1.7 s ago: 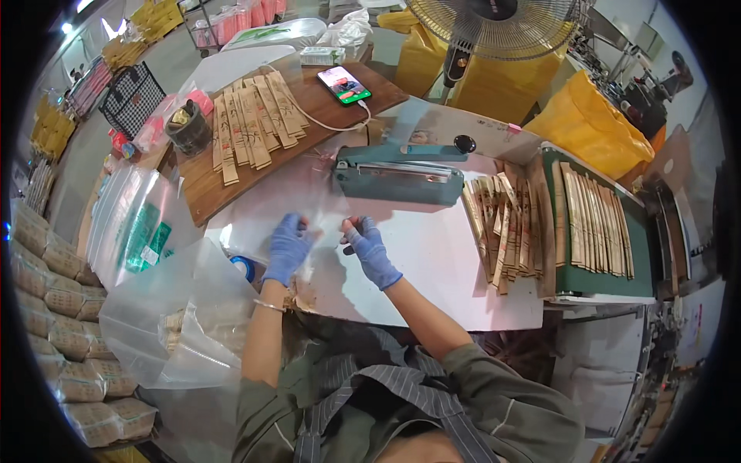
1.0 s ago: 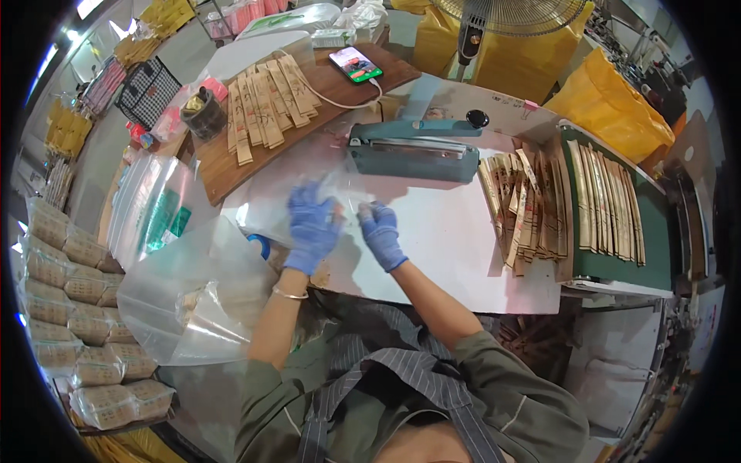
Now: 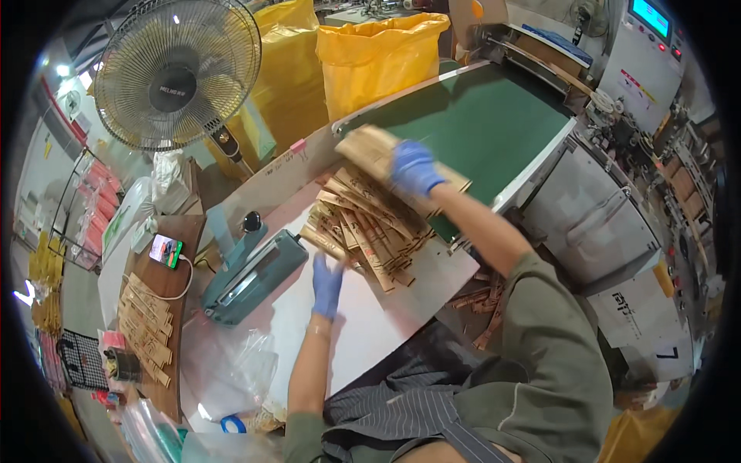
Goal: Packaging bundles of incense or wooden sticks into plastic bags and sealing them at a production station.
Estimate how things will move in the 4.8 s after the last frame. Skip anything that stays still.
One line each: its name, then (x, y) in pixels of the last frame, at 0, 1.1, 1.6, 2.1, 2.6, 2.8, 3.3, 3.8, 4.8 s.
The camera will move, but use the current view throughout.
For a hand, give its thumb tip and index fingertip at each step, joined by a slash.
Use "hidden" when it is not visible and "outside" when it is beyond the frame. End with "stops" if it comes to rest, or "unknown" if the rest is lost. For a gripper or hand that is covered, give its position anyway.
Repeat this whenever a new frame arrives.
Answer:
bundle of paper-wrapped sticks: (388, 168) (290, 258) (299, 362) (341, 409) (357, 380) (356, 397) (265, 374) (283, 299) (305, 330)
small clear plastic bag: (241, 365) (241, 365) (241, 365) (255, 371) (347, 368) (347, 384) (272, 369) (279, 290) (300, 327)
left hand: (345, 259)/(326, 245) (325, 308)/(279, 258) (319, 340)/(288, 296) (259, 385)/(247, 375) (382, 412)/(370, 398) (340, 420)/(328, 399) (229, 350)/(230, 354) (304, 294)/(270, 279) (284, 353)/(279, 353)
right hand: (398, 164)/(404, 160) (331, 299)/(313, 222) (295, 343)/(267, 300) (290, 375)/(290, 378) (405, 395)/(390, 386) (406, 385)/(388, 375) (284, 343)/(278, 333) (233, 210)/(246, 205) (277, 223)/(273, 222)

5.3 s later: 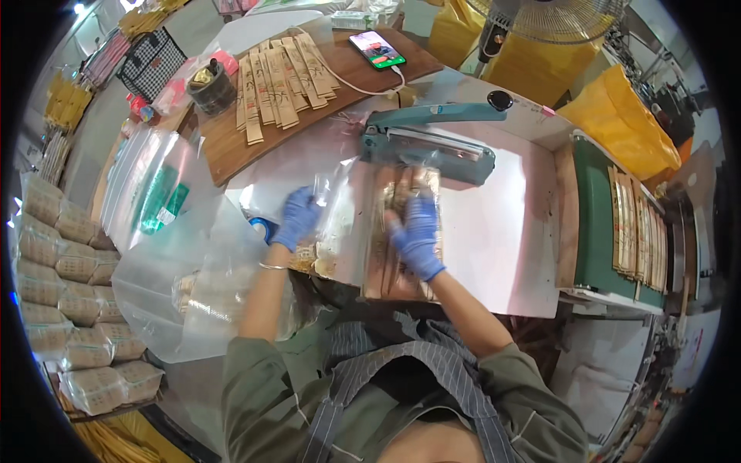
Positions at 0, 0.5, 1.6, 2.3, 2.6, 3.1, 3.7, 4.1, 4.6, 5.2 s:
bundle of paper-wrapped sticks: (637, 229) (637, 229) (637, 229) (637, 229) (614, 222) (548, 206) (512, 202) (533, 228) (457, 309) (458, 307)
small clear plastic bag: (330, 191) (379, 209) hidden hidden hidden (411, 191) (411, 191) (411, 191) (401, 209) (468, 277)
left hand: (322, 199)/(317, 198) (332, 195)/(327, 176) (495, 215)/(517, 244) (465, 201)/(467, 179) (479, 208)/(482, 183) (517, 172)/(505, 163) (513, 221)/(510, 186) (512, 277)/(517, 176) (417, 252)/(405, 236) (440, 324)/(465, 319)
right hand: (392, 210)/(408, 188) (359, 194)/(364, 184) (505, 285)/(517, 278) (647, 202)/(652, 204) (653, 245)/(658, 252) (568, 197)/(579, 191) (523, 211)/(523, 189) (531, 274)/(569, 192) (464, 247)/(442, 242) (473, 323)/(470, 302)

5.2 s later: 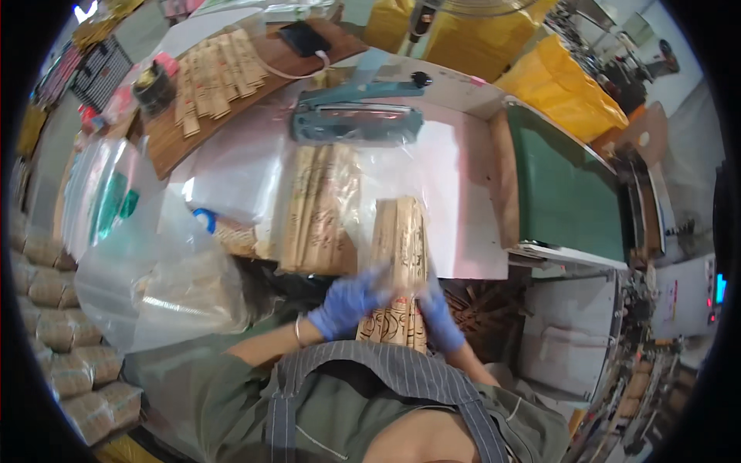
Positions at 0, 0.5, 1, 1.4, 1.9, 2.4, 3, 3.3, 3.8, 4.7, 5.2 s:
bundle of paper-wrapped sticks: (321, 211) (321, 211) (321, 211) (321, 211) (321, 211) (331, 277) (146, 237) (109, 319) (177, 329) (173, 328) (138, 305)
bundle of paper-wrapped sticks: (396, 272) (472, 185) (490, 216) (430, 184) (354, 181) (338, 197) (149, 158) (109, 277) (170, 316) (167, 319) (144, 297)
small clear plastic bag: (321, 206) (321, 206) (321, 206) (321, 206) (321, 206) (330, 277) (147, 237) (95, 320) (177, 329) (173, 328) (138, 305)
small clear plastic bag: (396, 237) (462, 177) (478, 211) (428, 177) (356, 172) (339, 189) (141, 147) (83, 274) (166, 318) (165, 319) (143, 297)
large translucent plastic sack: (162, 284) (162, 284) (162, 284) (162, 284) (162, 284) (162, 284) (162, 284) (192, 300) (183, 314) (169, 322) (164, 308)
left hand: (381, 292)/(404, 283) (402, 130)/(402, 130) (475, 229)/(475, 188) (423, 158)/(421, 154) (347, 186)/(312, 148) (325, 202)/(312, 175) (85, 246)/(86, 220) (91, 302)/(88, 284) (130, 331)/(117, 314) (95, 312)/(98, 321) (79, 289)/(79, 297)
right hand: (414, 288)/(409, 268) (509, 214)/(513, 210) (502, 204)/(513, 192) (410, 61)/(415, 58) (418, 93)/(416, 90) (366, 176)/(385, 166) (163, 260)/(176, 163) (148, 314)/(120, 250) (188, 317)/(168, 284) (176, 309)/(151, 288) (184, 312)/(181, 295)

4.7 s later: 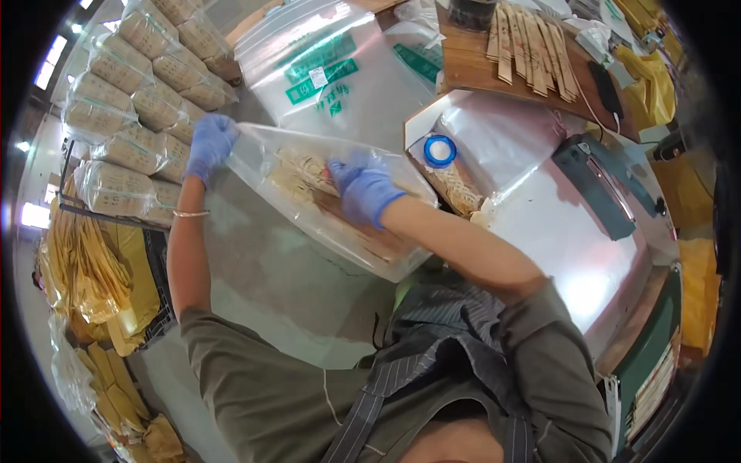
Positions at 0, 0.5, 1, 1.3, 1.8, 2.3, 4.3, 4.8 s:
bundle of paper-wrapped sticks: (336, 208) (334, 160) (369, 185) stops
bundle of paper-wrapped sticks: (336, 194) (342, 159) (374, 175) stops
bundle of paper-wrapped sticks: (652, 388) (652, 388) (652, 388) (652, 388) (652, 388) (652, 388) (636, 306) (613, 289)
small clear plastic bag: (336, 208) (323, 163) (380, 190) stops
small clear plastic bag: (336, 194) (342, 159) (374, 175) stops
small clear plastic bag: hidden hidden hidden (521, 150) (584, 190) (559, 176) (557, 190) (557, 190)
large translucent plastic sack: (330, 197) (313, 174) (380, 168) stops
left hand: (241, 121)/(237, 130) (235, 87)/(226, 93) (490, 217)/(501, 196) (495, 146)/(491, 138) (536, 155)/(525, 157) (517, 201)/(535, 185) (621, 281)/(623, 259) (633, 278)/(616, 237)
right hand: (351, 193)/(339, 153) (370, 207)/(375, 188) (526, 197)/(520, 198) (542, 254)/(539, 250) (567, 214)/(563, 221) (559, 204)/(580, 197) (650, 331)/(648, 335) (630, 275)/(624, 269)

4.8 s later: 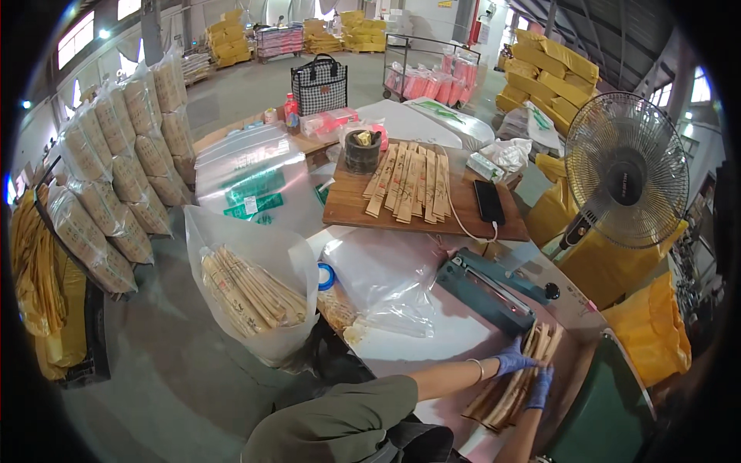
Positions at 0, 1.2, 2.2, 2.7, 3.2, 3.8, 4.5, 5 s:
bundle of paper-wrapped sticks: (519, 376) (427, 406) (478, 400) (543, 374) (526, 372) (465, 338) (444, 337) (414, 335)
small clear plastic bag: (394, 301) (394, 301) (470, 390) (509, 341) (529, 357) (466, 334) (447, 334) (410, 337)
small clear plastic bag: hidden hidden hidden hidden hidden hidden (371, 270) (411, 294)
left hand: (537, 359)/(513, 330) (441, 373)/(451, 384) (434, 350)/(454, 342) (483, 278)/(477, 280) (488, 382)/(497, 366) (471, 303)/(469, 305) (365, 265)/(366, 266) (391, 273)/(383, 278)
right hand: (545, 358)/(539, 355) (467, 358)/(448, 341) (459, 415)/(463, 405) (528, 361)/(538, 354) (553, 313)/(555, 306) (540, 285)/(538, 284) (496, 316)/(504, 304) (430, 309)/(434, 309)

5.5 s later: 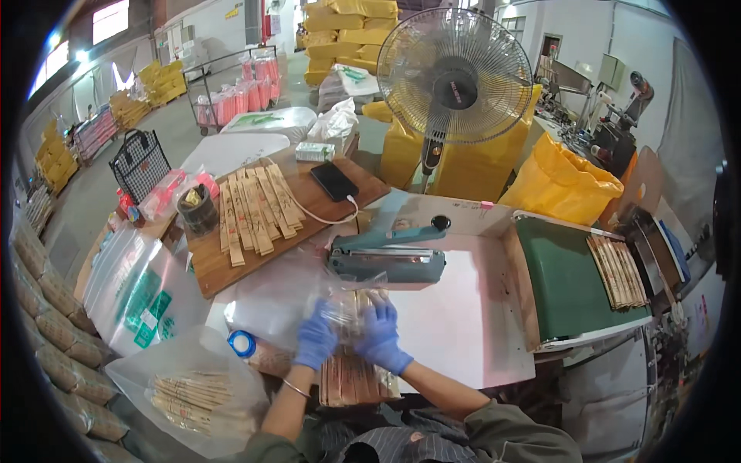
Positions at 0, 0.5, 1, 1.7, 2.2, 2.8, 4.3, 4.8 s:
bundle of paper-wrapped sticks: (617, 272) (617, 272) (617, 272) (617, 272) (617, 272) (617, 272) (569, 281) (511, 272)
left hand: (330, 318)/(314, 293) (391, 382)/(391, 358) (434, 358)/(446, 335) (434, 329)/(436, 311) (435, 330)/(437, 312) (433, 331)/(436, 313) (481, 305)/(474, 285) (482, 267)/(466, 262)
right hand: (361, 319)/(362, 306) (420, 332)/(432, 312) (499, 368)/(509, 357) (502, 369)/(510, 359) (501, 368)/(510, 359) (499, 369)/(508, 360) (624, 282)/(630, 279) (524, 278)/(531, 268)

